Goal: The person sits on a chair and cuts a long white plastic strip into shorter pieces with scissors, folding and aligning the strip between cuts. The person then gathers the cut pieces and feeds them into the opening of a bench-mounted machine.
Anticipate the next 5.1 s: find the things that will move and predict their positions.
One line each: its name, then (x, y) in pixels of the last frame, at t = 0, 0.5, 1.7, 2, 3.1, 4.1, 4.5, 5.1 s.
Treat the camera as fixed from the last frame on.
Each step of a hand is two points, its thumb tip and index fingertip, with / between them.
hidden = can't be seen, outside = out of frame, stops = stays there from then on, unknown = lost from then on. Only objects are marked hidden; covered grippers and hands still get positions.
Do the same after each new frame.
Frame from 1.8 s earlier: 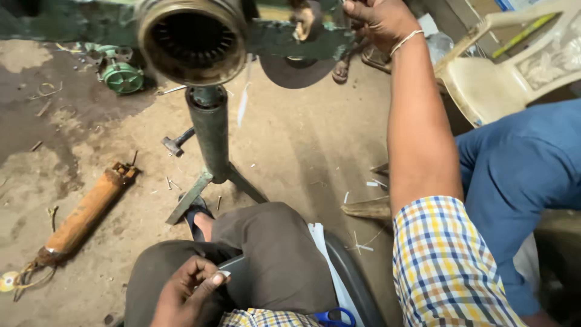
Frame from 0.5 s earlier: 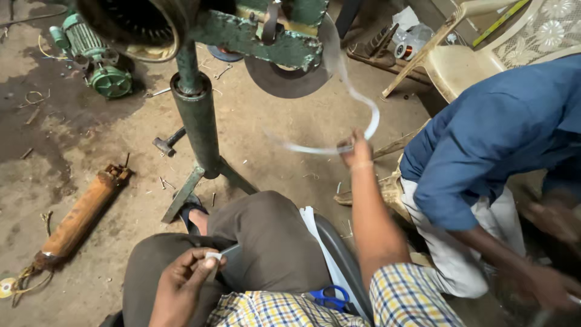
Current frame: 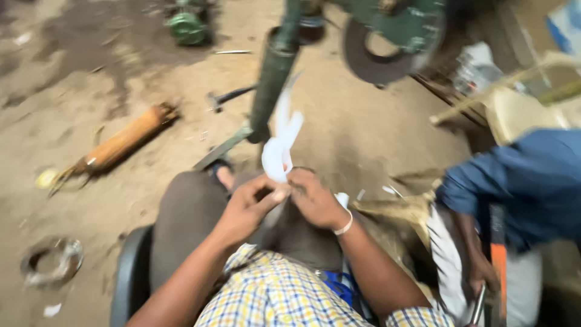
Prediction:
long white plastic strip: (283, 141) (268, 157) (278, 144) (260, 132) (267, 122) (289, 156) (289, 154) (294, 141)
short translucent template strip: (238, 196) (232, 173) (258, 164) (264, 187) (263, 194) (180, 161) (200, 166) (256, 215)
left hand: (282, 192)/(284, 192) (224, 142)/(228, 135) (253, 157)/(264, 143) (263, 160)/(279, 161) (257, 161)/(268, 164) (91, 146)/(102, 141) (191, 165)/(118, 144) (264, 185)/(263, 161)
right hand: (293, 187)/(291, 179) (281, 198)/(282, 195) (276, 183)/(291, 165) (293, 169)/(297, 149) (272, 180)/(270, 149) (281, 187)/(278, 179) (287, 185)/(283, 179) (318, 212)/(324, 198)

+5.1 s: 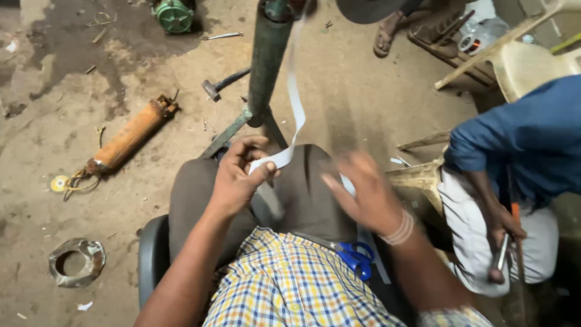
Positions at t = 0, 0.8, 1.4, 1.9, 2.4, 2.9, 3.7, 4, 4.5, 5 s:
blue-handled scissors: (343, 253) (339, 223) (311, 199) (310, 199) (315, 211) (341, 250) stops
long white plastic strip: (298, 114) (293, 110) (302, 117) (299, 123) (290, 131) (290, 131) (290, 131) (290, 131) (290, 131) (305, 89)
short translucent template strip: (268, 195) (272, 176) (287, 186) (281, 184) (279, 183) (268, 200) (267, 182) (265, 182) (269, 188) (304, 154)
short white plastic piece: hidden hidden hidden hidden (274, 159) (324, 211) (363, 210) (364, 216) (364, 216) hidden
left hand: (272, 165)/(268, 142) (275, 154)/(264, 132) (287, 162)/(274, 137) (289, 162)/(275, 137) (285, 160)/(274, 137) (317, 214)/(315, 211) (264, 181)/(262, 181) (264, 183)/(262, 182) (270, 188)/(276, 184) (301, 148)/(303, 142)
right hand: (329, 186)/(334, 171) (358, 246)/(336, 240) (321, 219)/(308, 214) (320, 220)/(308, 216) (325, 238)/(319, 230) (334, 239)/(336, 218) (374, 265)/(376, 260) (373, 264)/(382, 252) (311, 196)/(301, 191) (305, 170)/(304, 160)

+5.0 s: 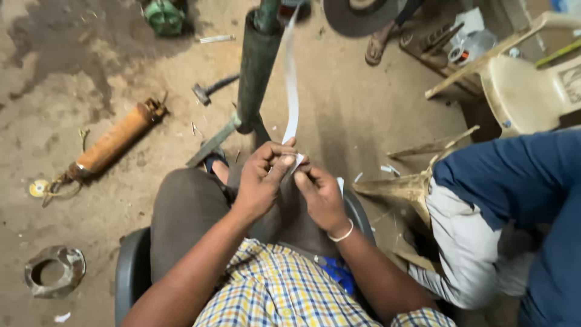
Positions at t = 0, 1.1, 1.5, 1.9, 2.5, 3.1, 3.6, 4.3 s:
long white plastic strip: (292, 104) (293, 90) (289, 91) (280, 96) (316, 92) (280, 97) (318, 94) (322, 90)
short translucent template strip: (292, 165) (293, 143) (293, 145) (287, 144) (197, 118) (206, 127) (193, 121) (193, 117)
left hand: (290, 159)/(292, 153) (297, 147)/(304, 153) (295, 149)/(300, 154) (290, 152)/(295, 153) (103, 102)/(112, 90) (159, 109)/(183, 104) (101, 105)/(109, 94) (88, 97)/(95, 91)
right hand: (294, 181)/(292, 171) (303, 145)/(302, 131) (303, 149)/(302, 136) (296, 155)/(302, 129) (299, 143)/(290, 130) (278, 154)/(272, 110) (290, 138)/(283, 131) (300, 135)/(298, 128)

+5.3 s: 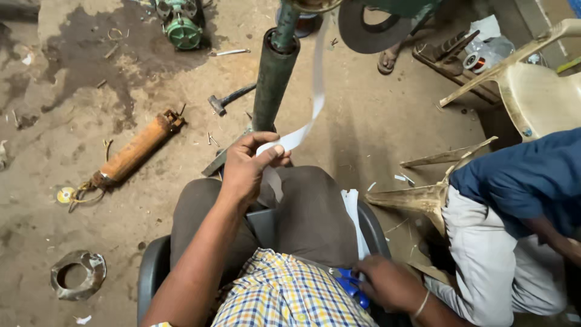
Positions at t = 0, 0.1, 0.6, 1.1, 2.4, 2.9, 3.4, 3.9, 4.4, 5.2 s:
blue-handled scissors: (343, 278) (346, 281) (323, 211) (304, 186) (342, 277) stops
long white plastic strip: (317, 104) (315, 104) (325, 100) (322, 102) (317, 82) (317, 82) (317, 82) (317, 82) hidden hidden
short translucent template strip: (273, 182) (272, 182) (271, 182) (273, 189) (314, 226) (245, 196) (244, 206) (246, 209) (247, 214) (227, 231)
short white plastic piece: hidden hidden hidden hidden (331, 232) (363, 218) (358, 244) (356, 239) (356, 239) hidden
left hand: (278, 148)/(276, 137) (276, 146)/(274, 135) (278, 145)/(279, 135) (280, 145)/(279, 136) (322, 230)/(319, 226) (246, 187)/(243, 184) (247, 191)/(245, 187) (250, 192)/(247, 188) (251, 194)/(249, 192) (223, 210)/(222, 209)
right hand: (359, 285)/(353, 271) (357, 302)/(350, 277) (339, 232)/(321, 223) (311, 206)/(302, 200) (329, 239)/(332, 232) (403, 257)/(407, 260) (389, 297)/(398, 305) (380, 268)/(389, 274) (378, 293)/(383, 295) outside

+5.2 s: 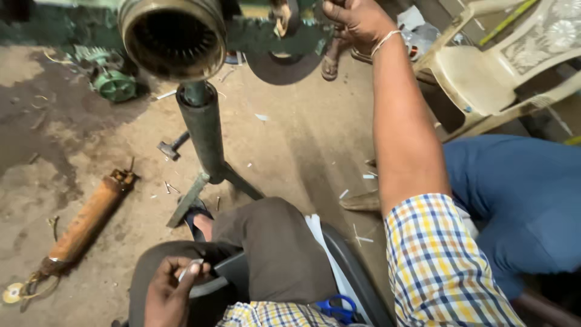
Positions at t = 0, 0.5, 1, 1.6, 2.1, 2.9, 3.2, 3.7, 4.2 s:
long white plastic strip: hidden (346, 60) (347, 138) (344, 150) (236, 208) (226, 185) (214, 178) (217, 172) (255, 186)
short translucent template strip: (203, 287) (200, 290) (196, 295) (196, 272) (197, 242) (221, 230) (228, 243) (226, 246) (139, 252)
left hand: (195, 265)/(193, 264) (187, 265)/(185, 262) (181, 271)/(179, 267) (232, 261)/(240, 251) (180, 223)/(197, 202) (214, 218)/(230, 203) (229, 224)/(243, 220) (215, 222)/(232, 217) (26, 283)/(34, 266)
right hand: (330, 7)/(331, 12) (346, 76)/(363, 56) (350, 124)/(350, 125) (335, 168)/(335, 169) (253, 237)/(254, 231) (234, 233)/(244, 191) (230, 231)/(219, 216) (226, 250)/(215, 214) (253, 232)/(247, 223)

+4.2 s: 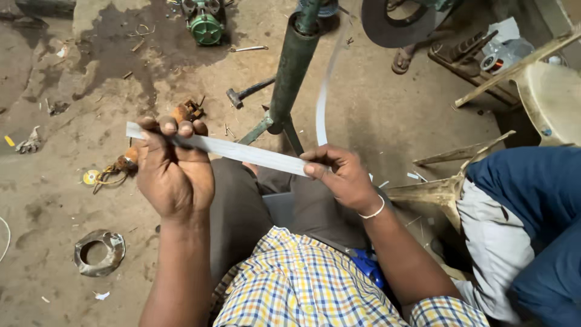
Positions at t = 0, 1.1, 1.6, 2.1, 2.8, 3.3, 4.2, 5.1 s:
blue-handled scissors: (358, 260) (358, 260) (359, 264) (348, 231) (331, 212) (329, 214) (353, 262) (353, 262)
long white plastic strip: (321, 127) (328, 121) (307, 128) (322, 123) (322, 129) (321, 131) (328, 122) (313, 121)
short translucent template strip: (218, 147) (286, 179) (280, 192) (296, 182) (307, 189) (312, 192) (312, 179) (294, 170)
short white plastic piece: hidden hidden hidden hidden hidden hidden (328, 178) (355, 207)
left hand: (141, 135)/(148, 124) (299, 179)/(298, 161) (282, 170)/(276, 156) (299, 160)/(294, 145) (311, 169)/(301, 148) (311, 171)/(301, 148) (323, 178)/(313, 145) (297, 162)/(285, 133)
right hand: (308, 169)/(304, 160) (311, 178)/(306, 170) (379, 287)/(376, 264) (364, 259)/(348, 252) (338, 234)/(326, 232) (337, 238)/(329, 237) (327, 189)/(334, 172) (395, 246)/(399, 241)

